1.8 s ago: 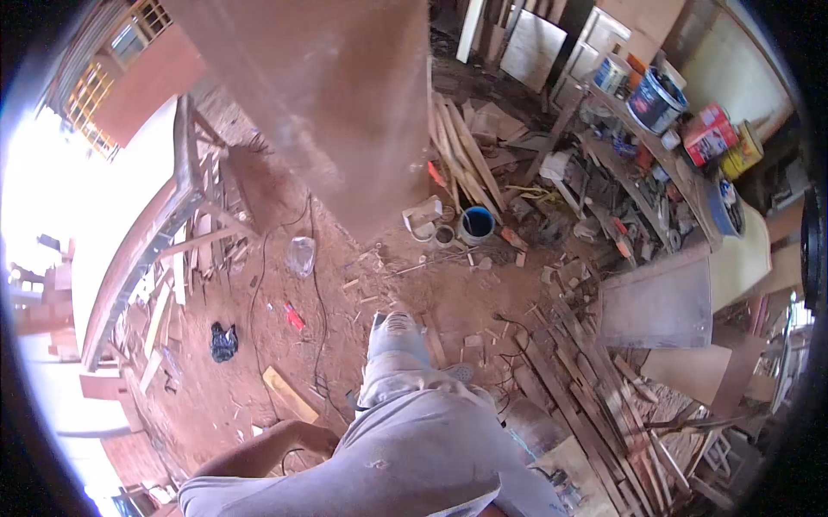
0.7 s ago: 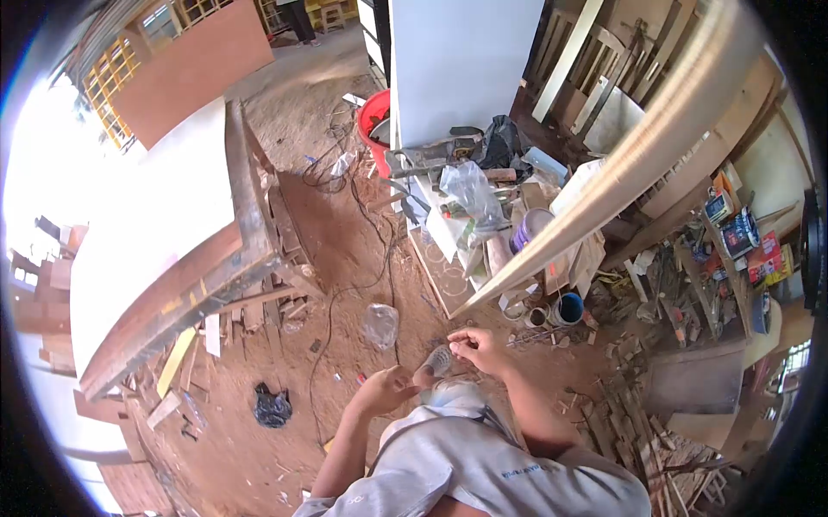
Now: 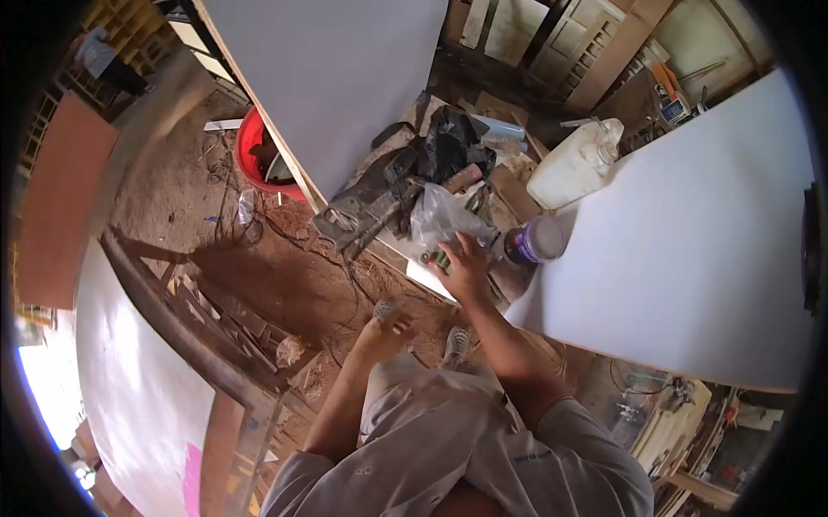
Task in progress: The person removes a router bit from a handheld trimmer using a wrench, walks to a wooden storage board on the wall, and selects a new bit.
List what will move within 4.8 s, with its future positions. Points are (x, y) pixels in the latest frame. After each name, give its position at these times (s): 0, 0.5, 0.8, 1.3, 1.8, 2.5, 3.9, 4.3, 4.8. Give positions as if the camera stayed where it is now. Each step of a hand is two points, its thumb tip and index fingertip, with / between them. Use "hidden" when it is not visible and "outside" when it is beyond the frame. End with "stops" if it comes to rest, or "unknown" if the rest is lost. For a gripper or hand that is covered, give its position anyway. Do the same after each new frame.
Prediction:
clear plastic bag: (444, 217) (526, 225) (512, 230) (503, 233) stops
wide-bladed metal chisel: hidden (445, 225) (445, 225) (445, 225) hidden hidden (492, 238) (503, 287) (520, 354)
long brown wooden block: (461, 181) (461, 181) (461, 181) (461, 181) (450, 185) (455, 190) (431, 173) stops
long dark metal hand tool: (375, 229) (375, 229) (375, 229) (379, 207) (374, 205) (362, 203) hidden hidden hidden
orange utility knife: (451, 258) (447, 240) (453, 242) stops
left hand: (414, 331)/(408, 322) (427, 264)/(419, 246) (435, 273)/(432, 254) (372, 218)/(370, 202) (367, 218)/(362, 210) (355, 211)/(357, 211) (388, 220)/(393, 200) (401, 216)/(423, 192) (410, 230)/(429, 202)
right hand: (438, 266)/(444, 241) (500, 260)/(510, 255) (501, 270)/(516, 265) (424, 243)/(436, 225) (399, 231)/(416, 204) (418, 229)/(436, 198) (483, 252)/(495, 231) (496, 289)/(515, 287) (534, 368)/(554, 362)

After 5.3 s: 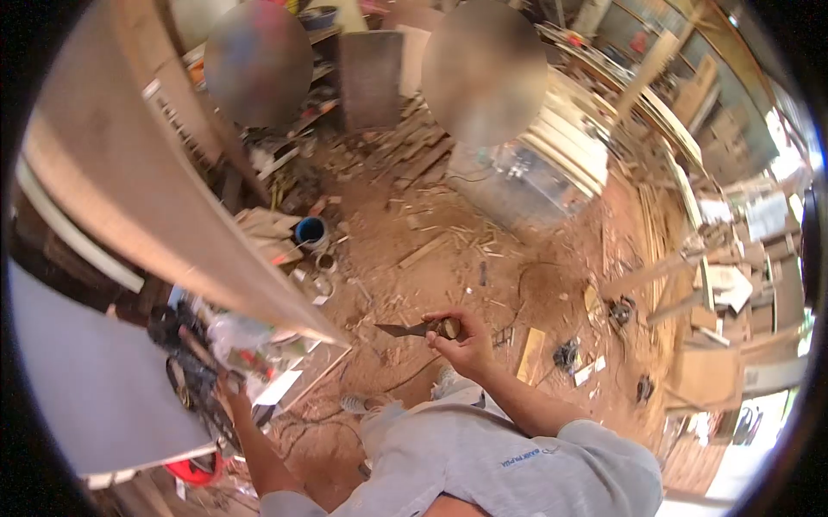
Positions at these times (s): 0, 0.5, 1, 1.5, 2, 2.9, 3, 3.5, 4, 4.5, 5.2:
wide-bladed metal chisel: (419, 330) (599, 250) (543, 171) (535, 131) (552, 100) (574, 115) (574, 112) (569, 115) (569, 115) hidden hidden
left hand: (241, 385)/(225, 372) (360, 380)/(347, 375) (510, 168)/(514, 174) (514, 114)/(521, 124) (532, 104)/(532, 106) (528, 105)/(519, 110) (525, 103)/(516, 107) (468, 90)/(455, 95) (389, 90)/(379, 98) (338, 65)/(331, 68) (251, 33)/(241, 33)
right hand: (432, 336)/(436, 317) (595, 265)/(606, 261) (571, 183)/(575, 181) (542, 144)/(539, 152) (557, 111)/(554, 116) (568, 123)/(575, 119) (565, 120)/(573, 118) (502, 103)/(511, 110) (494, 109)/(501, 115) (369, 64)/(368, 63) (263, 25)/(257, 19)

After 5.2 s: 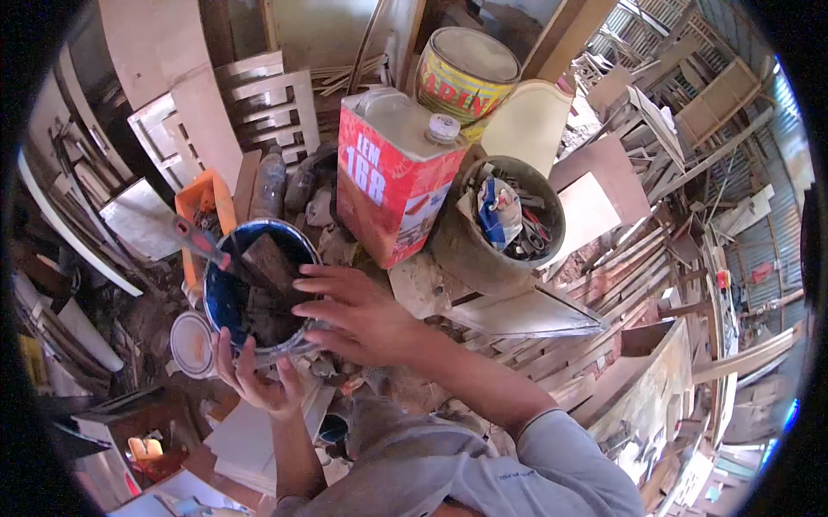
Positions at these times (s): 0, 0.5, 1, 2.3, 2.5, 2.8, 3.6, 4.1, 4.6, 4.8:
crumpled blue and white packet: (498, 211) (497, 208) (542, 193) (544, 202) (515, 203) (523, 211) stops
black and red handled screwdriver: (203, 243) (203, 243) (203, 243) (203, 243) (203, 243) (203, 243) (220, 269) (145, 345) (119, 373) (116, 371)
grooved sharpening stone: (270, 265) (270, 265) (270, 265) (270, 265) (270, 265) (259, 263) (302, 283) (193, 301) (153, 322) (155, 320)
left hand: (280, 358)/(246, 342) (465, 323)/(470, 292) (482, 294)/(497, 242) (405, 393)/(419, 360) (277, 390)/(270, 373) (217, 307)/(174, 280) (274, 365)/(259, 323) (188, 301)/(136, 281) (119, 330)/(91, 333) (126, 324)/(92, 325)
right hand: (327, 329)/(304, 302) (508, 213)/(523, 209) (558, 200)/(566, 199) (564, 202)/(568, 200) (501, 214)/(510, 211) (254, 277)/(242, 235) (298, 308)/(260, 260) (261, 219)/(255, 188) (262, 266)/(262, 263) (262, 278)/(263, 279)

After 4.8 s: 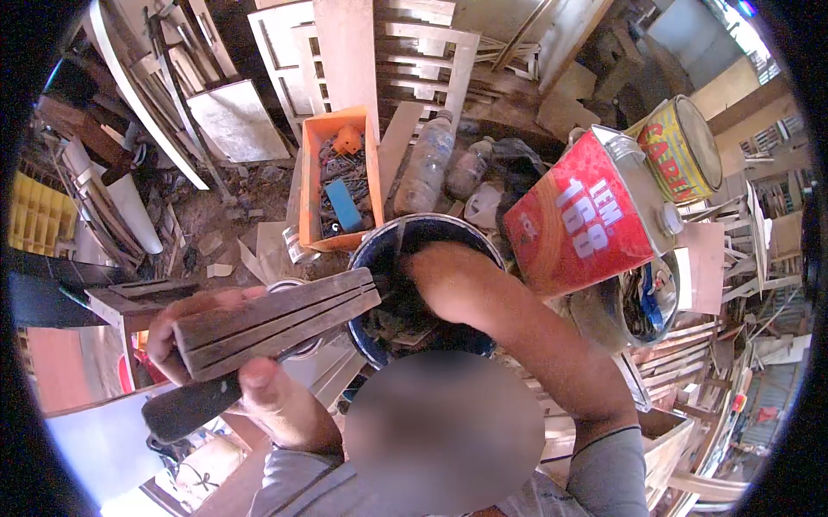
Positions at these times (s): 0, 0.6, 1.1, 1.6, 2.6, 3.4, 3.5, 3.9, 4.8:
black and red handled screwdriver: (204, 401) (240, 418) (380, 227) hidden hidden hidden hidden hidden hidden
grooved sharpening stone: (276, 322) (302, 319) (417, 264) hidden hidden hidden hidden hidden hidden
grey handled screwdriver: hidden hidden (671, 354) (618, 464) outside outside outside outside outside
handheld trimmer motor: hidden hidden hidden hidden (579, 510) (607, 510) outside outside outside
clear trimmer base with guide fence: hidden hidden hidden hidden hidden (615, 510) outside outside outside
left hand: (257, 373)/(160, 311) (340, 360)/(189, 288) (446, 259)/(407, 205) (448, 285)/(417, 204) (582, 509)/(584, 504) outside/(603, 506) outside outside outside
right hand: (420, 279)/(414, 275) (413, 305)/(409, 292) (697, 350)/(662, 299) (614, 473)/(623, 449) outside outside outside outside outside

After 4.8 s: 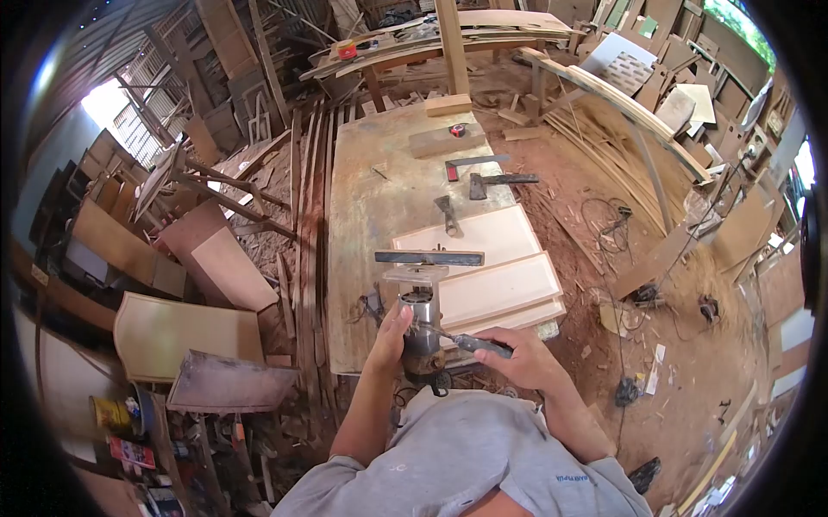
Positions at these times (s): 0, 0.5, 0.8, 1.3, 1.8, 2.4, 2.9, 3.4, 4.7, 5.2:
grey handled screwdriver: (475, 344) (483, 363) (480, 353) (474, 341) (461, 339) (502, 356) (448, 354) hidden hidden hidden
handheld trimmer motor: (419, 336) (420, 325) (421, 324) (419, 321) (414, 320) (405, 324) (406, 332) (424, 374) (358, 316) (346, 302)
clear trimmer base with guide fence: (420, 270) (438, 277) (439, 275) (432, 271) (425, 275) (421, 279) (394, 273) (354, 311) (367, 258) (367, 258)
small dark wrench: hidden hidden hidden hidden hidden hidden hidden hidden (352, 288) (328, 302)
left hand: (407, 306)/(426, 298) (426, 324)/(421, 289) (432, 323)/(423, 284) (422, 311)/(418, 286) (419, 312)/(412, 293) (417, 315)/(408, 295) (396, 313)/(401, 302) (408, 353)/(383, 326) (367, 297)/(352, 289) (333, 309)/(337, 314)
right hand: (479, 356)/(479, 339) (487, 355)/(472, 370) (482, 356)/(476, 348) (478, 346)/(488, 337) (458, 344)/(467, 330) (439, 346)/(444, 339) (422, 365)/(435, 329) (426, 402)/(426, 351) (375, 363)/(402, 362) (364, 350)/(386, 350)

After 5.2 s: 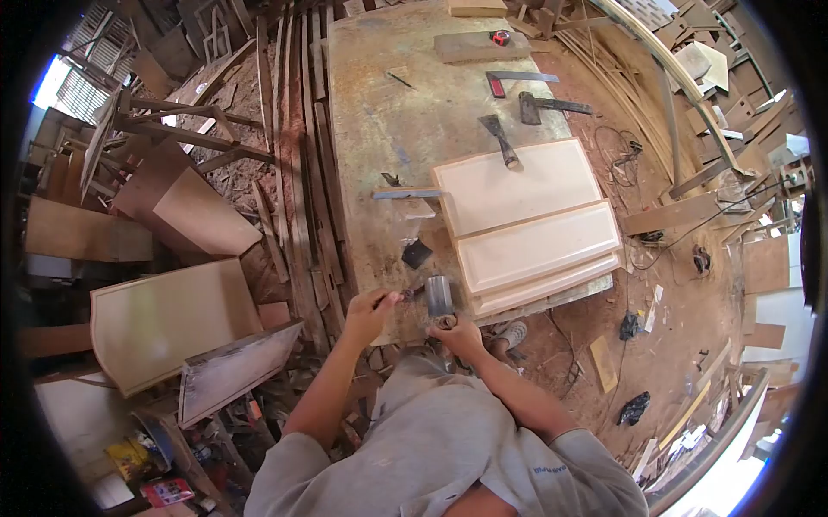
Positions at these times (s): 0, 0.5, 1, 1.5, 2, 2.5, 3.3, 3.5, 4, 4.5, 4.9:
handheld trimmer motor: (440, 301) (411, 296) (419, 302) (419, 302) (417, 292) (398, 299) (398, 297) (399, 297) (399, 292) stops
small dark wrench: (401, 296) (367, 322) (399, 348) (452, 336) (456, 336) hidden hidden hidden hidden hidden hidden
open-ended steel wrench: hidden hidden (442, 240) (501, 313) (487, 287) (428, 294) stops
left hand: (396, 295)/(397, 297) (353, 327)/(360, 326) (400, 354)/(407, 330) (474, 376)/(488, 355) (429, 310)/(402, 278) (407, 314)/(396, 280) (408, 304)/(398, 283) (409, 300)/(396, 282) (410, 291)/(396, 281) stops
right hand: (429, 330)/(449, 322) (404, 319)/(437, 304) (437, 239)/(444, 235) (494, 295)/(481, 316) (490, 285)/(465, 289) (434, 311)/(430, 304) (422, 305)/(418, 297) (423, 300)/(423, 296) (419, 298)/(421, 294) (418, 298)/(418, 292) (416, 297)/(419, 286)

